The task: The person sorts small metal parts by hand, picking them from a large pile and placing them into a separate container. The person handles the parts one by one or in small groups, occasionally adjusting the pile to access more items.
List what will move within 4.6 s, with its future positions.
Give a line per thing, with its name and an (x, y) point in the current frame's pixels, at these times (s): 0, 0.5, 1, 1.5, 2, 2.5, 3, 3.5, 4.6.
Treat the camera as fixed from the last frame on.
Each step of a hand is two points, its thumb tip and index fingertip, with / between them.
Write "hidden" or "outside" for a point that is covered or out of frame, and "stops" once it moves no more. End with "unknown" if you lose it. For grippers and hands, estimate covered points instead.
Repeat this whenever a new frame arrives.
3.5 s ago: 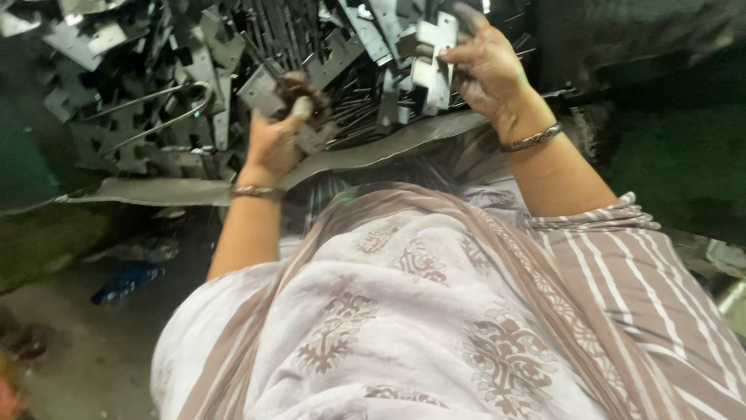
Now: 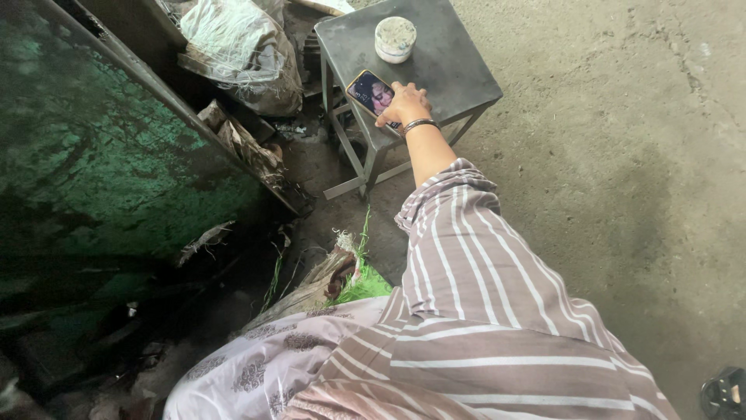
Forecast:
smartphone with lit screen: (374, 97) (400, 95) (398, 121) (428, 143) hidden hidden hidden hidden hidden
right hand: (377, 127)/(393, 88) (405, 127)/(424, 92) (403, 154)/(420, 118) (422, 173)/(436, 153) (148, 260)/(128, 261) outside outside outside outside

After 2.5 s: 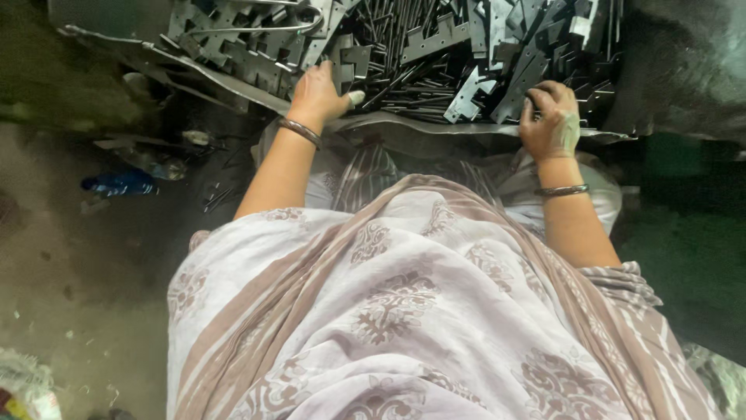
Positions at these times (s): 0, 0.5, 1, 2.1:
notched metal hinge plate: (350, 63) (356, 65) (344, 69) (368, 15)
notched metal hinge plate: (435, 40) (435, 40) (421, 49) (566, 89)
left hand: (360, 93)/(326, 62) (343, 96)/(338, 62) (330, 98)/(322, 68) (346, 20)/(358, 15)
right hand: (526, 108)/(530, 96) (467, 64)/(468, 38) (456, 50)/(448, 32) (546, 99)/(556, 90)

